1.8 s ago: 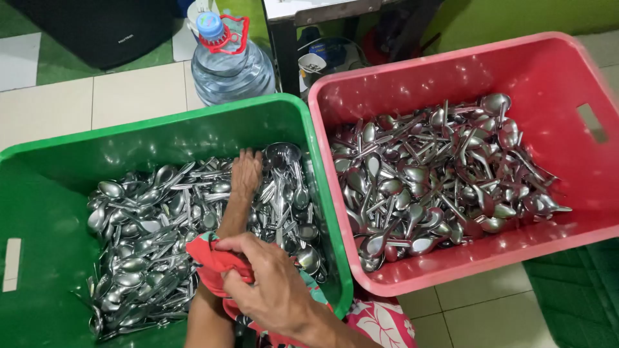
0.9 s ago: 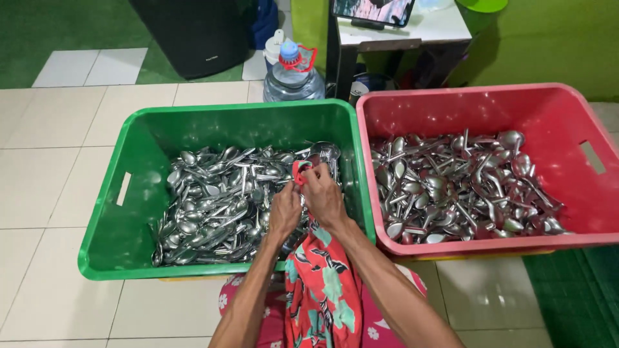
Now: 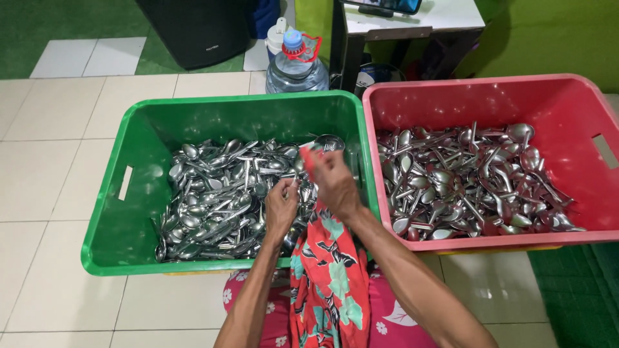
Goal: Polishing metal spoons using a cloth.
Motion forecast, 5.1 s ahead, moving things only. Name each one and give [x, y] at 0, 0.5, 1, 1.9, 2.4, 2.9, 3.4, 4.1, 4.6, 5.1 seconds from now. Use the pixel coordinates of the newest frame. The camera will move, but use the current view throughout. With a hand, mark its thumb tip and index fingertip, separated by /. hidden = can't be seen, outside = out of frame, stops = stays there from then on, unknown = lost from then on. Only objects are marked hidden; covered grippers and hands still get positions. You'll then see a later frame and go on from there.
bunch of metal spoons: [295, 184] [301, 180] [298, 182] [305, 160] [317, 177] [315, 176] [283, 181] [255, 173] [263, 172] [272, 169]
left hand: [294, 187]/[302, 185] [297, 185]/[304, 184] [299, 188]/[301, 187] [297, 180]/[300, 164] [302, 183]/[292, 158] [309, 200]/[313, 213] [277, 173]/[283, 175] [263, 172]/[260, 168] [270, 185]/[283, 170] [283, 187]/[285, 188]
right hand: [312, 166]/[308, 156] [310, 166]/[301, 158] [304, 167]/[297, 161] [298, 176]/[302, 165] [322, 164]/[325, 169] [322, 161]/[321, 167] [289, 189]/[291, 197] [298, 194]/[302, 206] [303, 197]/[310, 206] [336, 162]/[333, 170]

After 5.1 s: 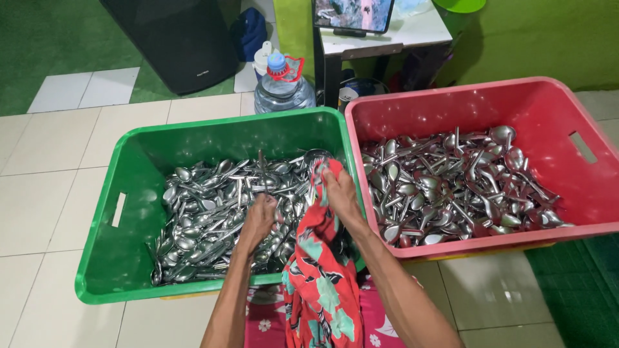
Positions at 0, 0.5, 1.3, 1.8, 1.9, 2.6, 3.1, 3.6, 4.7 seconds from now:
red floral cloth: [320, 276] [321, 284] [323, 288] [320, 303] [322, 304] [322, 250] [325, 231] [323, 256] [319, 283]
bunch of metal spoons: [264, 186] [302, 207] [280, 209] [332, 186] hidden hidden hidden hidden hidden
bunch of metal spoons: hidden hidden hidden hidden hidden hidden hidden [289, 184] [294, 205]
left hand: [276, 203]/[278, 204] [303, 213]/[305, 229] [269, 217]/[269, 222] [319, 167]/[318, 157] [320, 161]/[318, 150] [303, 171]/[303, 171] [311, 161]/[315, 163] [294, 188]/[290, 192] [286, 200]/[292, 210]
right hand: [325, 175]/[323, 183] [309, 181]/[309, 189] [306, 199]/[302, 190] [288, 231]/[289, 226] [286, 226]/[290, 220] [309, 175]/[314, 172] [313, 162]/[316, 157] [313, 171]/[319, 165] [297, 191]/[299, 186]

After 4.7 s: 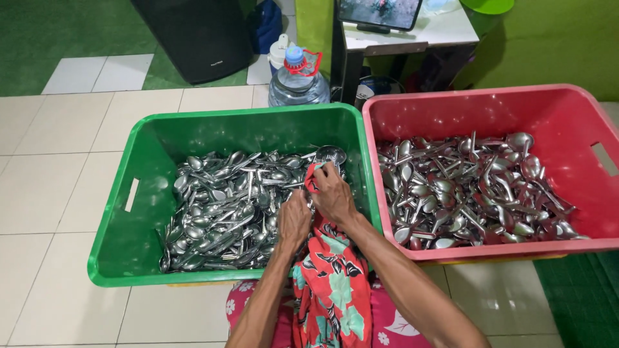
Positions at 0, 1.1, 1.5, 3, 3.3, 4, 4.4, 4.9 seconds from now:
bunch of metal spoons: [309, 198] [311, 200] [310, 194] [284, 186] [289, 180] [314, 195] [302, 193] [305, 191]
left hand: [301, 193]/[305, 204] [302, 195]/[309, 201] [306, 200]/[310, 205] [287, 187]/[296, 195] [288, 189]/[294, 186] [306, 197]/[318, 197] [295, 190]/[298, 185] [308, 197]/[305, 188]
right hand: [313, 184]/[316, 179] [324, 180]/[322, 173] [315, 183]/[317, 179] [302, 193]/[305, 203] [321, 184]/[318, 181] [332, 171]/[329, 165] [318, 175]/[312, 171] [321, 175]/[315, 171]

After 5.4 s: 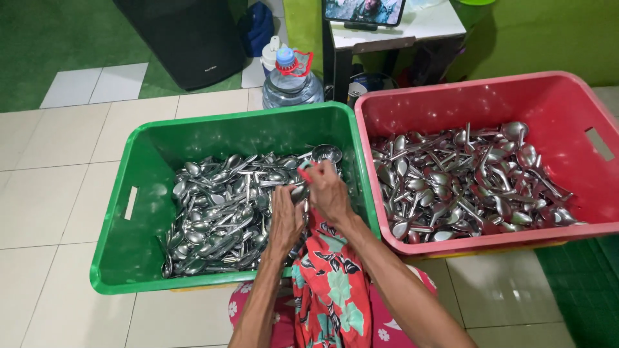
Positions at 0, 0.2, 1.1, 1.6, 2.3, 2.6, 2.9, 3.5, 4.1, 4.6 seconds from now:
bunch of metal spoons: [299, 193] [306, 187] [269, 194] [282, 207] [271, 205] [278, 198] [276, 191] [271, 203] [292, 191] [273, 190]
left hand: [302, 202]/[297, 190] [305, 200]/[301, 189] [271, 189]/[277, 180] [282, 200]/[281, 178] [266, 185]/[272, 182] [274, 185]/[284, 171] [265, 182]/[278, 172] [274, 195]/[277, 171] [298, 201]/[289, 176] [285, 187]/[273, 176]
right hand: [313, 177]/[306, 175] [332, 171]/[325, 165] [295, 194]/[295, 203] [288, 189]/[284, 190] [293, 205]/[284, 212] [285, 202]/[282, 208] [286, 209]/[285, 217] [278, 203]/[276, 203] [303, 179]/[297, 176] [323, 171]/[317, 173]

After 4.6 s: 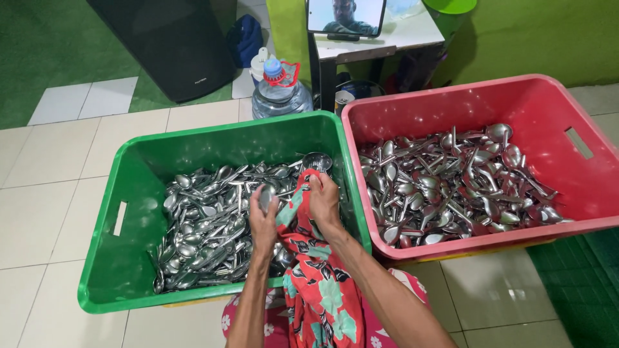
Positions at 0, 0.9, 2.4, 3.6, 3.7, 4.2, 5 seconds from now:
red floral cloth: [320, 276] [323, 293] [323, 265] [318, 246] [318, 245] [319, 248] [323, 281]
left hand: [277, 196]/[265, 186] [260, 190]/[276, 181] [253, 202]/[252, 200] [247, 202]/[249, 199] [246, 203]/[249, 199] [245, 197]/[244, 195] [289, 199]/[300, 207]
right hand: [314, 179]/[309, 181] [271, 212]/[271, 215] [336, 177]/[344, 166] [318, 181]/[322, 177] [318, 178]/[325, 181] [324, 162]/[332, 165] [308, 183]/[309, 175]

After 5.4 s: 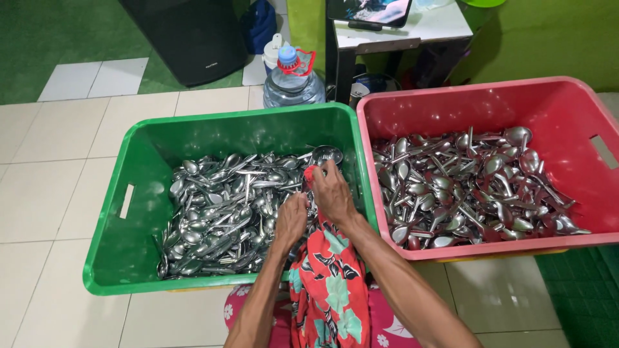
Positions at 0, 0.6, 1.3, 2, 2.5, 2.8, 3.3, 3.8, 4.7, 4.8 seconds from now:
bunch of metal spoons: [309, 198] [307, 194] [302, 193] [306, 194] [311, 185] [311, 195] [306, 194] [322, 204] [279, 190] [277, 191]
left hand: [301, 196]/[306, 210] [302, 196]/[305, 209] [303, 202]/[306, 216] [302, 199]/[303, 212] [303, 198]/[305, 213] [303, 199]/[307, 214] [305, 202]/[306, 198] [327, 213]/[314, 179] [269, 175]/[283, 179] [266, 176]/[281, 180]
right hand: [316, 180]/[317, 178] [315, 184]/[321, 179] [312, 187]/[311, 183] [313, 186]/[316, 181] [327, 174]/[326, 167] [317, 176]/[317, 172] [321, 170]/[320, 181] [315, 183]/[322, 184] [288, 212]/[286, 211] [291, 212]/[286, 214]

